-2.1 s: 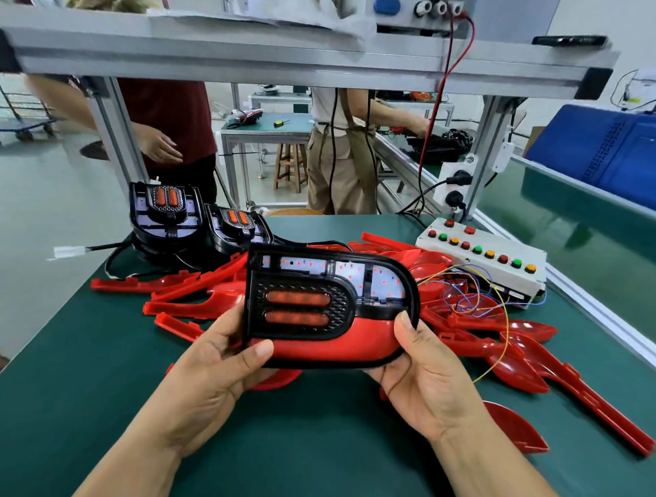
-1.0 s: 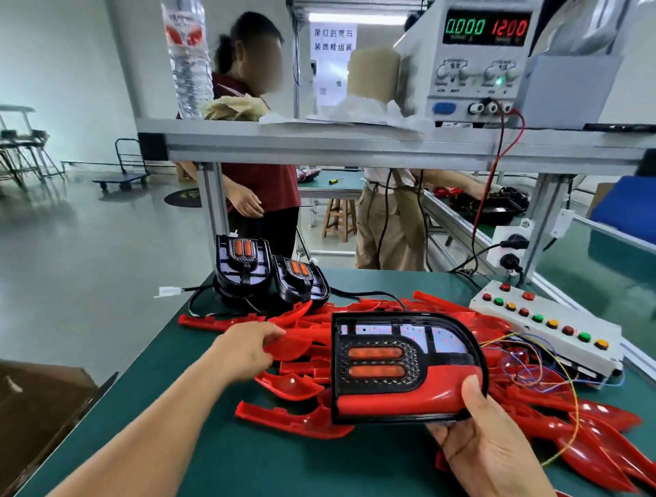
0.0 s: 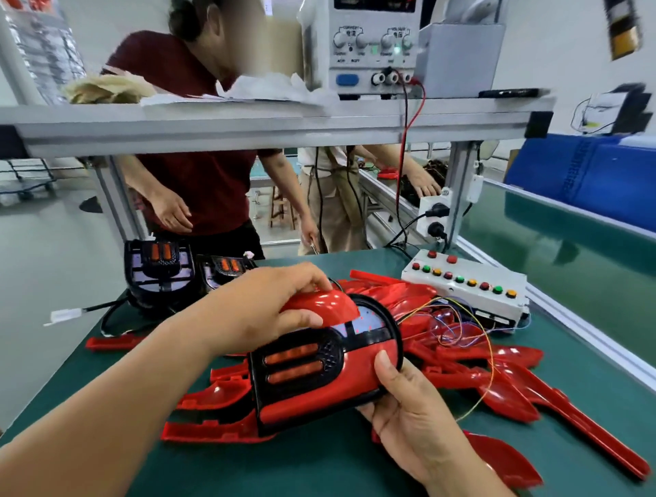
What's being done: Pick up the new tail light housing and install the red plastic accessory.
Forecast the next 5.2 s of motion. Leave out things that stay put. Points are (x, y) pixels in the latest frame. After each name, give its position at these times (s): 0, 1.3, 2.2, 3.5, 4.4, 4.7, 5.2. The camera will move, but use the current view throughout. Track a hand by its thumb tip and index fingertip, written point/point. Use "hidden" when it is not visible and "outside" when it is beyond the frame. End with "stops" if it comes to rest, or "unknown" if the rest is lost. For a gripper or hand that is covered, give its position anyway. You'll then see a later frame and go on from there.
black and red tail light housing: (323, 361) (332, 360) (313, 361) (317, 369) (311, 375) stops
curved red plastic accessory: (318, 306) (366, 315) (313, 322) (317, 331) stops
left hand: (325, 318)/(334, 286) (363, 321)/(372, 291) (281, 329)/(281, 316) (277, 332)/(274, 320) (275, 337)/(275, 321) (272, 340)/(271, 327) (280, 340)/(275, 327)
right hand: (371, 362)/(350, 350) (376, 355)/(357, 337) (358, 312)/(339, 311) (350, 328)/(344, 322) (346, 329)/(344, 323) (355, 336)/(347, 328) (346, 343)/(346, 325)

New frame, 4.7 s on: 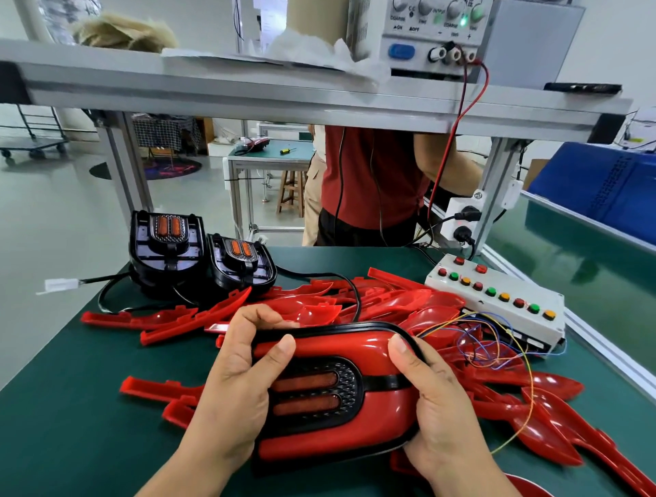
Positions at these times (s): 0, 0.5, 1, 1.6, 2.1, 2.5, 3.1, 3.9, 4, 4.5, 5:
black and red tail light housing: (333, 391) (335, 389) (332, 384) (322, 382) (328, 384) (328, 390) (330, 389) (317, 397) (320, 401) (318, 397) (317, 391)
curved red plastic accessory: (336, 344) (338, 342) (334, 340) (331, 336) (335, 336) (335, 342) (337, 344) (324, 350) (323, 354) (323, 352) (323, 348)
left hand: (289, 344)/(289, 328) (299, 345)/(292, 328) (269, 322)/(290, 315) (272, 317)/(290, 319) (277, 316)/(298, 318) (282, 331)/(288, 321) (289, 334)/(292, 329) (286, 330)/(293, 328) (288, 334)/(294, 331) (300, 343)/(288, 325) (296, 335)/(288, 322)
right hand: (384, 349)/(370, 336) (379, 360)/(371, 333) (377, 358)/(371, 329) (396, 340)/(363, 336) (386, 340)/(367, 335) (387, 347)/(367, 337) (389, 348)/(369, 337) (347, 346)/(346, 353) (337, 348)/(338, 351) (339, 351)/(338, 340) (340, 334)/(343, 334)

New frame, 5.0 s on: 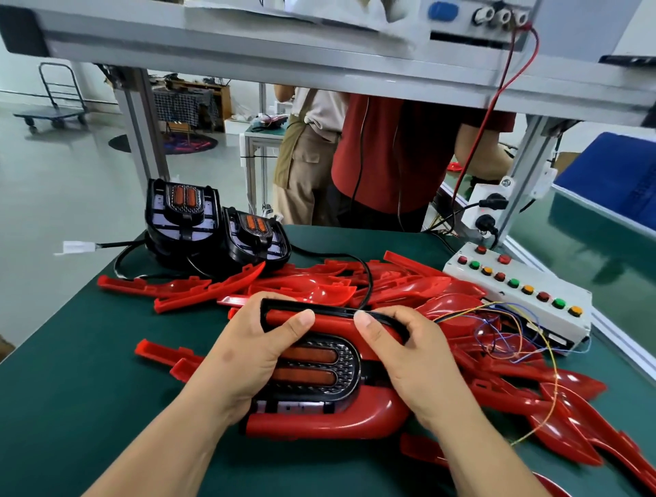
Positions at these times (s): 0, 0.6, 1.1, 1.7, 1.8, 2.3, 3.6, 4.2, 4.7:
black and red tail light housing: (330, 369) (309, 324) (343, 302) (343, 297) (343, 297) (339, 299) (343, 303) (345, 300) (346, 296)
curved red plastic accessory: (338, 327) (312, 279) (348, 263) (350, 260) (350, 260) (346, 263) (351, 265) (355, 264) (356, 260)
left hand: (311, 312)/(302, 298) (270, 277)/(277, 280) (354, 388)/(343, 333) (335, 341)/(333, 312) (340, 349)/(335, 321) (331, 360)/(321, 332) (314, 329)/(292, 273) (311, 331)/(310, 286) (314, 322)/(312, 281)
right hand: (357, 314)/(358, 314) (357, 335)/(379, 275) (387, 311)/(407, 276) (396, 306)/(399, 275) (398, 305)/(395, 276) (391, 313)/(373, 295) (380, 318)/(380, 289) (383, 330)/(376, 288) (381, 323)/(383, 283)

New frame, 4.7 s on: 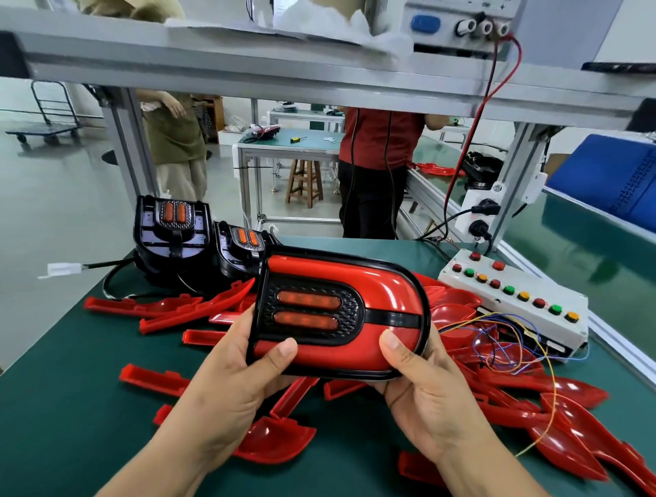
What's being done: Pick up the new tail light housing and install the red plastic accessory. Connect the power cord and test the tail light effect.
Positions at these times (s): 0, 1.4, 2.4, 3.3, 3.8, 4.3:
black and red tail light housing: (338, 313) (339, 395) (346, 399) stops
curved red plastic accessory: (347, 275) (339, 346) (353, 355) stops
colored test wires with white connector: (507, 343) (507, 343) (507, 343) (432, 347) (485, 262) (478, 274)
left hand: (304, 342)/(303, 299) (296, 161)/(310, 177) (267, 193)/(280, 203) (414, 235)/(419, 219) (434, 243)/(436, 256) (446, 248)/(445, 257)
right hand: (374, 340)/(376, 297) (399, 380)/(379, 367) (424, 223)/(419, 208) (420, 331)/(421, 330) (466, 266)/(464, 272) (468, 275)/(465, 280)

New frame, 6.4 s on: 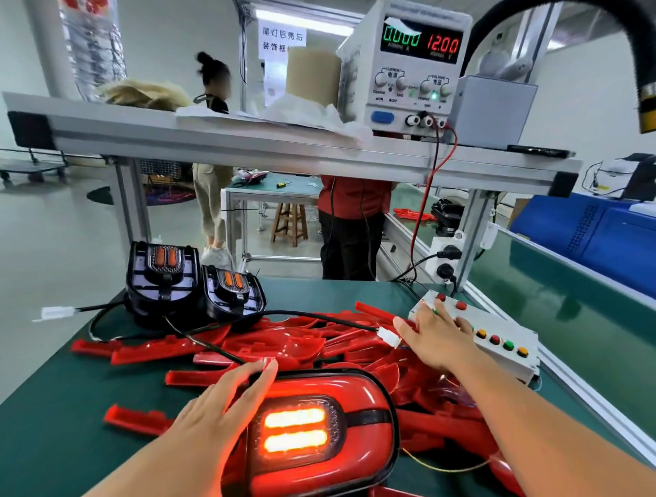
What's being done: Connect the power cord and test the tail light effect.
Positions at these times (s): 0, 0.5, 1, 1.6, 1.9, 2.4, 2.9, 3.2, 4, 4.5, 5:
right hand: (396, 317)/(416, 308) (397, 320)/(418, 308) (389, 325)/(412, 307) (400, 320)/(418, 319) (436, 330)/(462, 328) (439, 346)/(476, 340) (443, 340)/(474, 336) (437, 349)/(467, 333) (430, 348)/(452, 320) (424, 343)/(442, 318) (420, 341)/(438, 320)

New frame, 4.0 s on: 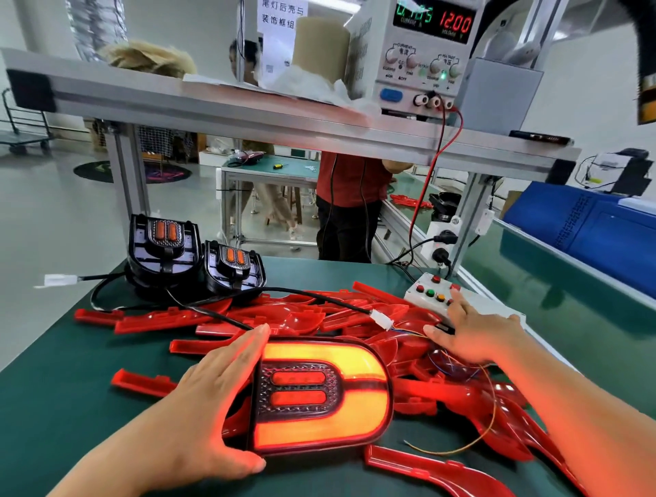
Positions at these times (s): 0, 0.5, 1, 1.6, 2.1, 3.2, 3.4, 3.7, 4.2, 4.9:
curved red plastic accessory: (328, 354) (328, 354) (328, 354) (328, 354) (328, 354) (328, 354) (328, 354) (328, 354) (328, 354) (313, 354)
colored test wires with white connector: (410, 332) (410, 332) (410, 332) (410, 332) (410, 332) (389, 321) (393, 324) (400, 301) (399, 301) (459, 348)
left hand: (269, 471)/(262, 319) (268, 468)/(261, 320) (268, 471)/(262, 321) (268, 469)/(262, 322) (268, 469)/(263, 324) (271, 485)/(269, 325) (281, 454)/(278, 317) (346, 288)/(366, 259) (378, 302)/(368, 296) (367, 216)/(385, 205)
right hand: (425, 325)/(446, 300) (419, 320)/(437, 298) (415, 319)/(432, 301) (398, 307)/(415, 287) (384, 303)/(405, 298) (368, 320)/(386, 320) (378, 315)/(387, 313) (389, 296)/(393, 299) (378, 293)/(387, 296) (327, 370)/(332, 335)

